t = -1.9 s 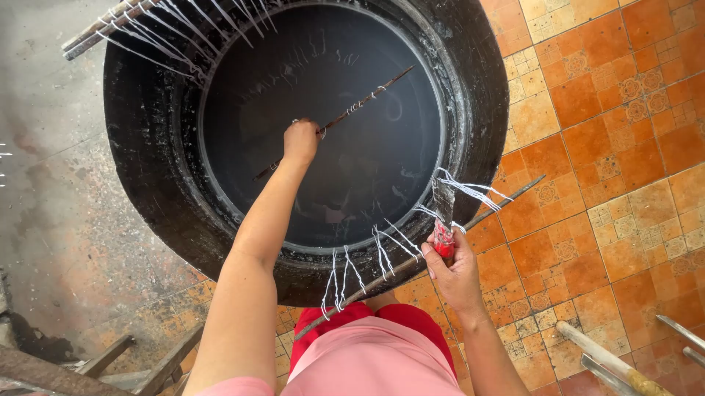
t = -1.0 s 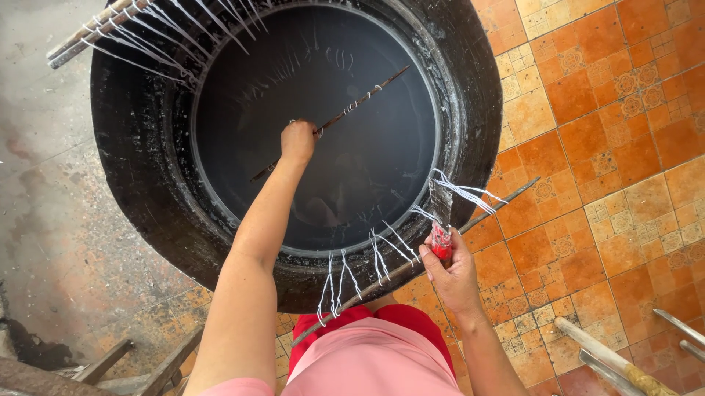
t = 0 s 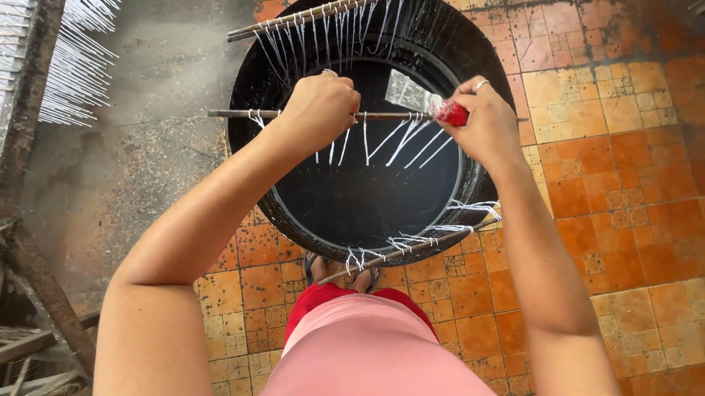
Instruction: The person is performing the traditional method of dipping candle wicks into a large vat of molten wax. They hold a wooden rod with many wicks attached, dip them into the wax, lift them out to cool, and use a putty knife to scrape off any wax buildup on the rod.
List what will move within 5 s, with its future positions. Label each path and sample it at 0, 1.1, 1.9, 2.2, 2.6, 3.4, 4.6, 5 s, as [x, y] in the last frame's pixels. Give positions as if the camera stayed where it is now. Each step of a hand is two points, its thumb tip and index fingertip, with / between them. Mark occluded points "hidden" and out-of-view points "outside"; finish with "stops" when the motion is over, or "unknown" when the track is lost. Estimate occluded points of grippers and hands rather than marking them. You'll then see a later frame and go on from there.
wooden rod with white wicks: [367, 116] [364, 147] [365, 146] [362, 143] [359, 144] [362, 153] [350, 149] [372, 144]
putty knife with red and wooden handle: [434, 106] [424, 128] [444, 135] [447, 137] [446, 141] [449, 147] [465, 141] [471, 134]
left hand: [348, 120]/[347, 116] [344, 153]/[342, 146] [343, 150]/[340, 145] [343, 148]/[341, 142] [358, 151]/[356, 143] [336, 149]/[338, 148] [257, 148]/[260, 142] [234, 138]/[246, 134]
right hand: [436, 123]/[447, 109] [427, 159]/[439, 143] [448, 165]/[457, 146] [452, 165]/[459, 146] [453, 168]/[455, 148] [456, 177]/[456, 156] [460, 164]/[482, 174] [473, 163]/[480, 152]

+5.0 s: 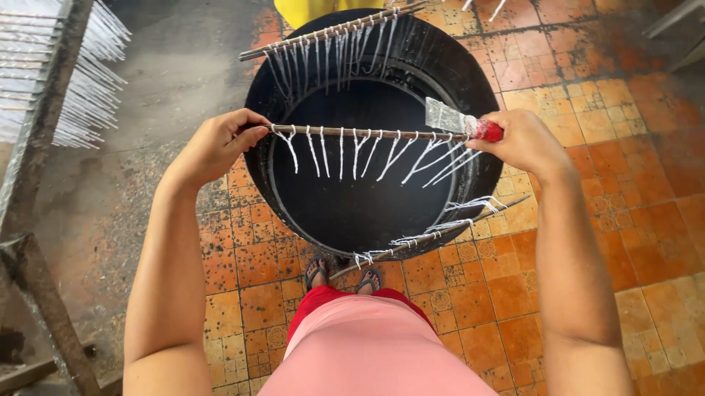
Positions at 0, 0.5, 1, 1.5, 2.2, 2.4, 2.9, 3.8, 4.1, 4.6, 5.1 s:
wooden rod with white wicks: [383, 134] [394, 132] [393, 122] [400, 107] [402, 62] [398, 66] [402, 73] [402, 56] [407, 54] [405, 51] [411, 56]
putty knife with red and wooden handle: [468, 124] [472, 122] [534, 143] [437, 161] [418, 175] [451, 133] [427, 135] [423, 137] [398, 139] [396, 165] [382, 119]
left hand: [264, 130]/[272, 128] [265, 123]/[273, 127] [263, 126]/[268, 129] [256, 119]/[263, 123] [246, 84]/[253, 92] [253, 89]/[261, 96] [258, 93]/[264, 101] [254, 84]/[262, 91] [254, 84]/[262, 91] [258, 81]/[266, 90] [265, 93]/[274, 98]
right hand: [472, 150]/[477, 139] [479, 150]/[479, 128] [514, 151]/[525, 149] [432, 171]/[430, 177] [415, 184]/[425, 192] [449, 144]/[441, 152] [423, 144]/[428, 149] [422, 150]/[424, 153] [397, 149]/[406, 155] [395, 173]/[408, 182] [382, 131]/[388, 132]

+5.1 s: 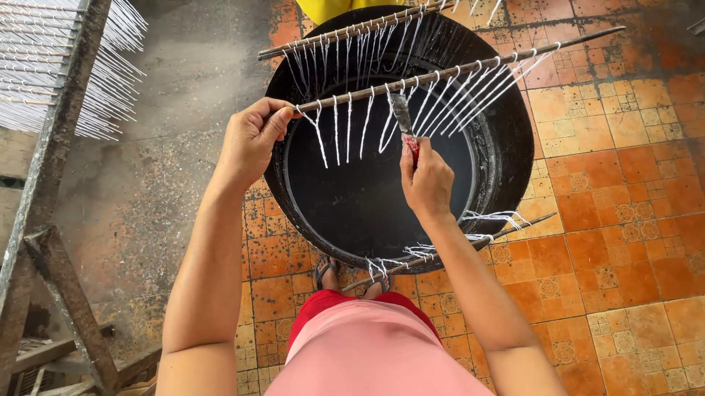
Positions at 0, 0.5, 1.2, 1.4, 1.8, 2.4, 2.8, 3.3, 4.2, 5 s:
wooden rod with white wicks: [443, 74] [456, 65] [468, 57] [470, 53] [472, 53] [483, 49] [486, 56] [495, 58] [414, 83] outside
putty knife with red and wooden handle: [407, 134] [392, 178] [399, 164] [404, 190] [401, 153] [388, 178] [363, 147] [362, 182] [615, 136] [77, 104]
left hand: [286, 110]/[294, 114] [291, 103]/[301, 110] [296, 102]/[305, 108] [300, 101]/[309, 107] [304, 103]/[312, 108] [312, 105]/[322, 109] [318, 111]/[328, 116] [324, 107]/[334, 111] [215, 194]/[229, 195] outside
right hand: [405, 148]/[411, 148] [393, 188]/[403, 191] [400, 173]/[410, 180] [404, 198]/[415, 203] [401, 163]/[407, 170] [387, 191]/[395, 191] [362, 160]/[369, 158] [361, 192]/[373, 196] [580, 129]/[590, 103] [33, 99]/[40, 88]

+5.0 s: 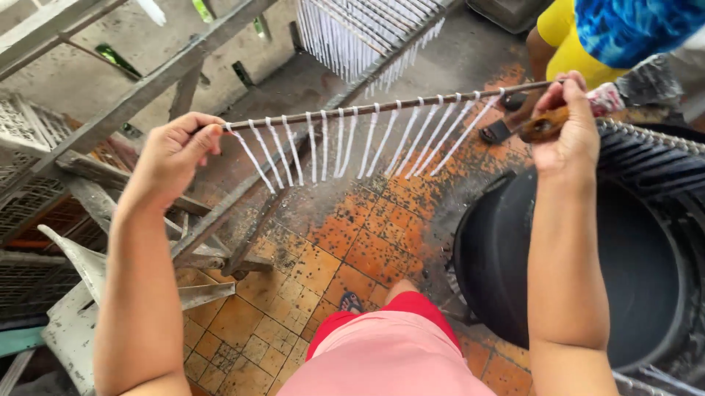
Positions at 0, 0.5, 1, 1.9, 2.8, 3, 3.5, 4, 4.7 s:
wooden rod with white wicks: [386, 107] outside outside [318, 26] [325, 21] [326, 22] [326, 22] hidden hidden
putty knife with red and wooden handle: [597, 102] outside outside [394, 54] [394, 53] [395, 53] [421, 155] outside outside
left hand: [216, 133]/[226, 135] outside outside outside outside outside [366, 60]/[375, 56] [578, 278]/[574, 280] [650, 393]/[649, 381]
right hand: [566, 81]/[575, 76] outside outside [378, 53]/[381, 56] [378, 52]/[382, 54] [379, 49]/[383, 54] [404, 150]/[401, 153] [497, 392]/[497, 388] outside

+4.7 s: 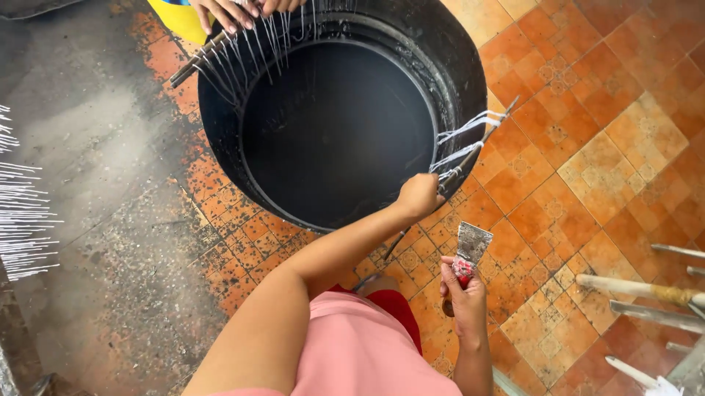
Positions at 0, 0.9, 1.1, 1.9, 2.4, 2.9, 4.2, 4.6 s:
wooden rod with white wicks: [452, 176] [351, 99] [376, 146] [363, 104] [369, 94] [363, 103] [372, 116] [372, 117]
putty knife with red and wooden handle: [464, 267] [462, 139] [458, 140] [484, 106] [509, 51] [485, 56] [457, 74] [464, 70]
left hand: [441, 198]/[432, 195] [341, 108]/[340, 110] [365, 156]/[361, 155] [361, 110]/[356, 111] [369, 108]/[365, 107] [368, 116]/[362, 114] [379, 122]/[373, 120] [380, 125]/[373, 121]
right hand: [444, 267]/[442, 261] [447, 144]/[448, 157] [444, 144]/[447, 160] [463, 111]/[459, 108] [485, 55]/[484, 36] [465, 64]/[460, 43] [444, 86]/[445, 81] [449, 81]/[450, 77]

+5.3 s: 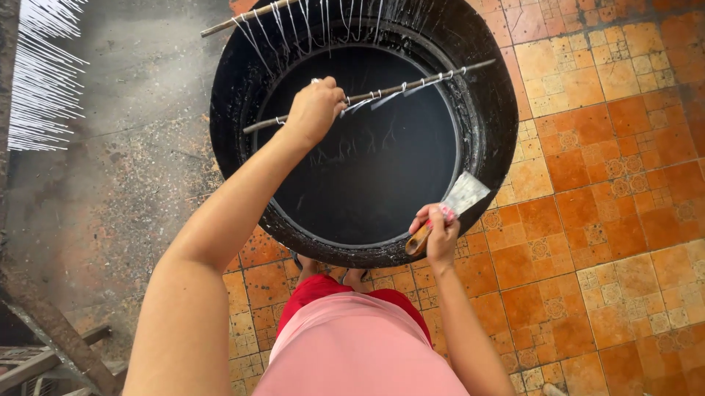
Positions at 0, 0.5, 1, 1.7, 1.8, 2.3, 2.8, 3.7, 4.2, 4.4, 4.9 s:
wooden rod with white wicks: [372, 96] [374, 160] [374, 139] [371, 158] [372, 159] [369, 152] [369, 142] [353, 134] [354, 144] [351, 144] [351, 151]
putty knife with red and wooden handle: [445, 212] [435, 214] [433, 216] [431, 211] [431, 211] [430, 213] [438, 207] [423, 127] [409, 137] [414, 136] [416, 146]
left hand: [342, 106]/[339, 104] [356, 169]/[353, 165] [353, 150]/[352, 146] [351, 168]/[348, 165] [351, 168]/[348, 165] [349, 162]/[347, 160] [351, 151]/[348, 149] [320, 139]/[313, 137] [324, 145]/[318, 144] [322, 147]/[314, 144] [326, 154]/[321, 146]
right hand: [431, 208]/[416, 216] [421, 204]/[410, 220] [420, 205]/[410, 224] [416, 202]/[408, 220] [416, 201]/[407, 219] [415, 203]/[407, 220] [421, 199]/[413, 216] [417, 140]/[422, 120] [405, 154]/[410, 134] [411, 154]/[418, 133] [414, 161]/[413, 145]

